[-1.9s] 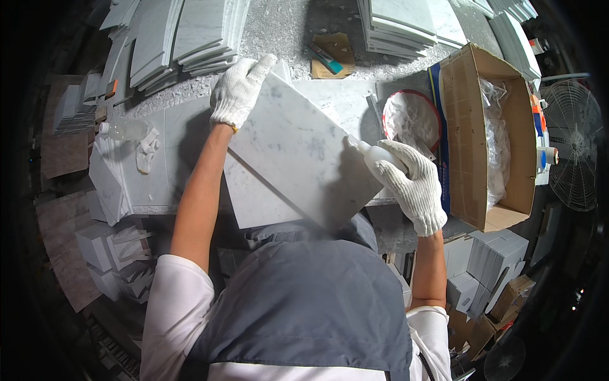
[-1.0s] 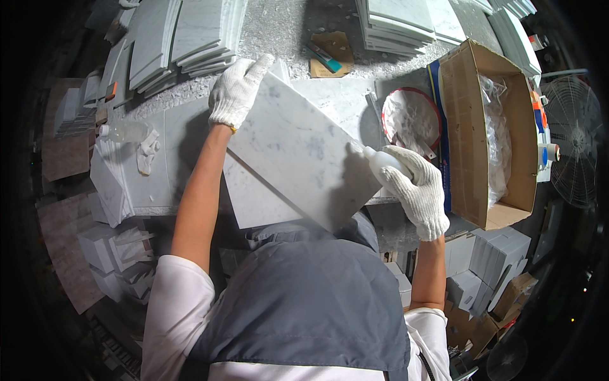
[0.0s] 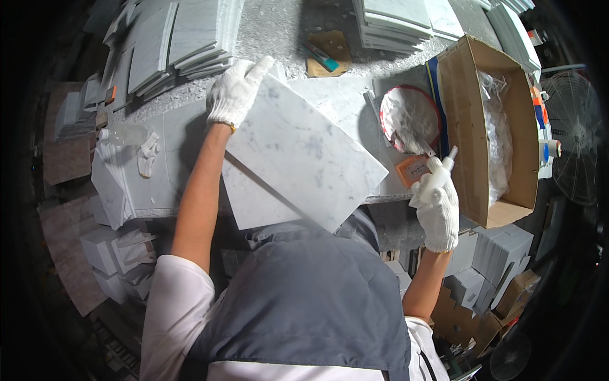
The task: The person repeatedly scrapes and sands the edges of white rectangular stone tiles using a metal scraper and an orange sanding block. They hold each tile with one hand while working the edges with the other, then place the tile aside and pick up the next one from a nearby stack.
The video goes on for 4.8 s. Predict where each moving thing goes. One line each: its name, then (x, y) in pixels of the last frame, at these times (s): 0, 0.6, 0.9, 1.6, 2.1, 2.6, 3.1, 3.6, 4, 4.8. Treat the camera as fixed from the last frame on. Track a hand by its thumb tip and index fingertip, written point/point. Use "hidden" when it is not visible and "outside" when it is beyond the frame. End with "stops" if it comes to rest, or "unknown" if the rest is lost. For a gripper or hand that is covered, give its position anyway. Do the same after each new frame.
small white squeeze bottle: (441, 172) (437, 186) (435, 185) hidden hidden hidden hidden (437, 182) stops
flat metal scraper blade: (421, 144) (421, 144) (421, 144) (421, 144) (420, 142) (412, 127) (393, 147) (370, 151) stops
right hand: (437, 189)/(428, 163) (430, 179)/(438, 178) (428, 180)/(439, 179) (419, 151)/(429, 138) (427, 138)/(429, 131) (417, 135)/(417, 129) (407, 162)/(406, 152) (382, 165)/(383, 154) (381, 163)/(382, 151) (386, 168)/(388, 153)

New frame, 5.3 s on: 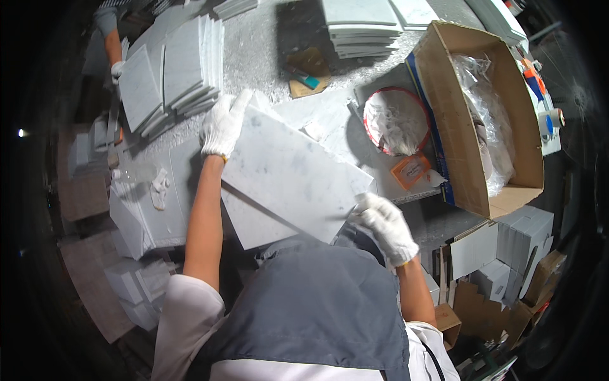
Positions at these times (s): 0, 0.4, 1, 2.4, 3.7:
white marble tile: (291, 172) (300, 160) (315, 141) (235, 171) (277, 166)
flat metal scraper blade: (350, 213) (344, 188) (366, 169) hidden (340, 192)
left hand: (247, 95)/(236, 104) (267, 84)/(247, 90) (305, 61)/(275, 65) (146, 88)/(174, 86) (255, 77)/(249, 80)
right hand: (363, 211)/(359, 206) (351, 197)/(349, 198) (371, 186)/(363, 187) (288, 236)/(281, 204) (353, 198)/(351, 191)

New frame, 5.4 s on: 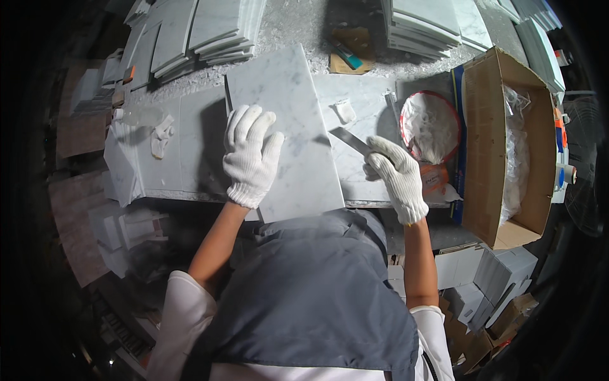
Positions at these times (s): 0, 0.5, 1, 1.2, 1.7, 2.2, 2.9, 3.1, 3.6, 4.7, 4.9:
flat metal scraper blade: (352, 142) (311, 136) (309, 136) (312, 141) (314, 154) (310, 164) (362, 171) (357, 198) (340, 146) (318, 174) (348, 166)
left hand: (279, 133)/(272, 117) (276, 113)/(276, 102) (277, 111)/(277, 100) (277, 110)/(276, 100) (277, 111)/(276, 101) (275, 110)/(275, 99) (274, 113)/(273, 103) (306, 144)/(307, 133) (292, 111)/(292, 98) (290, 110)/(289, 96) (288, 111)/(283, 95)
right hand: (374, 156)/(370, 145) (337, 141)/(328, 127) (347, 140)/(327, 131) (344, 144)/(328, 134) (351, 165)/(332, 152) (350, 162)/(324, 148) (374, 188)/(374, 168) (375, 206)/(373, 193) (360, 163)/(356, 151) (351, 175)/(335, 161) (369, 175)/(364, 160)

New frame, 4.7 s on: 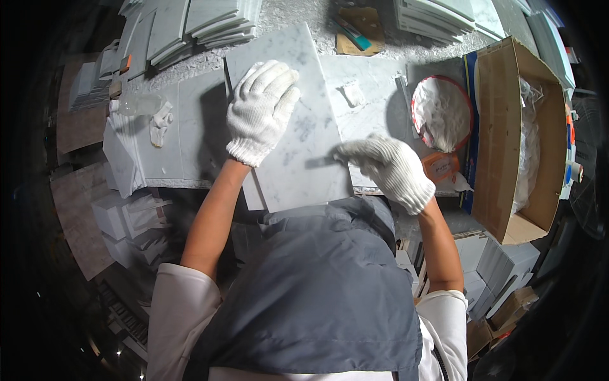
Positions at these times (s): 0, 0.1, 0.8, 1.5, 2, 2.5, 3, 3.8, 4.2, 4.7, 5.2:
white marble tile: (290, 120) (289, 119) (289, 119) (293, 123) (299, 132) (301, 135) stops
flat metal scraper blade: (325, 161) (357, 152) (395, 177) (377, 151) (389, 178) (393, 166) (351, 141) stops
left hand: (294, 92)/(293, 78) (293, 94)/(287, 77) (344, 203)/(348, 194) (301, 72)/(290, 44) (305, 47)/(285, 27) (331, 53)/(326, 28) (333, 56)/(330, 36) stops
right hand: (361, 162)/(344, 147) (379, 162)/(374, 146) (395, 198)/(396, 183) (373, 177)/(375, 164) (379, 198)/(371, 194) (384, 186)/(381, 183) (355, 168)/(360, 143) (351, 168)/(356, 146) (352, 169)/(356, 152) (351, 168)/(359, 144) (350, 173)/(355, 147)

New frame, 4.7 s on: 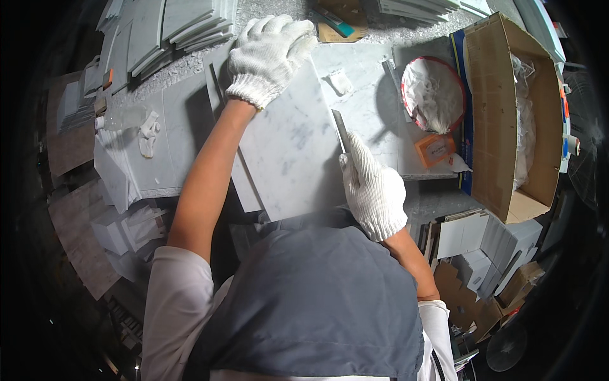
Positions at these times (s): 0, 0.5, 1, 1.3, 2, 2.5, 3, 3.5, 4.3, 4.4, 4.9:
white marble tile: (288, 131) (288, 132) (288, 132) (289, 131) (288, 132) (286, 133) (286, 133) (285, 131) (292, 130) (302, 129) (300, 123)
flat metal scraper blade: (341, 131) (338, 132) (337, 131) (337, 135) (337, 132) (334, 128) (336, 134) (341, 142) (395, 154) (397, 158) (362, 170)
left hand: (311, 43)/(305, 26) (312, 45)/(307, 27) (311, 43)/(307, 27) (311, 44)/(305, 26) (312, 44)/(306, 25) (310, 43)/(305, 26) (307, 40)/(304, 24) (309, 42)/(305, 26) (298, 41)/(292, 19) (311, 68)/(305, 39) (381, 183)/(373, 181)
right hand: (345, 159)/(351, 134) (344, 164)/(347, 137) (346, 165)/(347, 142) (344, 156)/(344, 134) (343, 165)/(346, 137) (340, 158)/(345, 141) (342, 157)/(344, 142) (345, 172)/(349, 145) (382, 178)/(373, 171) (385, 180)/(372, 175) (369, 199)/(358, 198)

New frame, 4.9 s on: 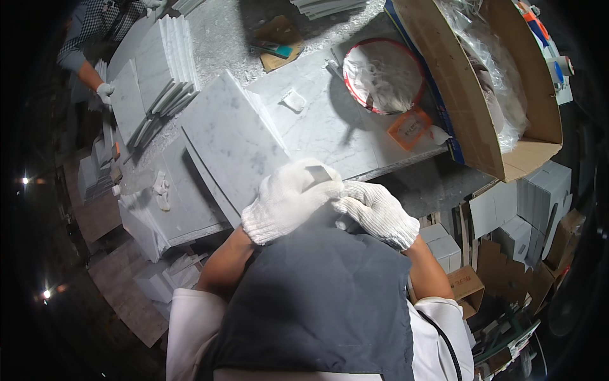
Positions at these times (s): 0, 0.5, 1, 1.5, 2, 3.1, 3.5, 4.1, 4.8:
flat metal scraper blade: (322, 176) (415, 117) (400, 98) stops
orange sanding block: (411, 129) (411, 129) (411, 129) (400, 129) (367, 146) (340, 161) (342, 184) (345, 143) (343, 156)
left hand: (336, 183)/(333, 183) (244, 121)/(239, 119) (246, 115)/(235, 105) (247, 113)/(237, 103) (252, 96)/(237, 84) (247, 68)/(245, 66) (247, 62)/(247, 63) stops
right hand: (335, 201)/(329, 203) (427, 129)/(428, 108) (406, 111)/(411, 96) (371, 164)/(379, 141) (363, 161)/(375, 144) (334, 174)/(337, 139) (334, 195)/(338, 151) (340, 167)/(346, 137) (326, 165)/(335, 126)

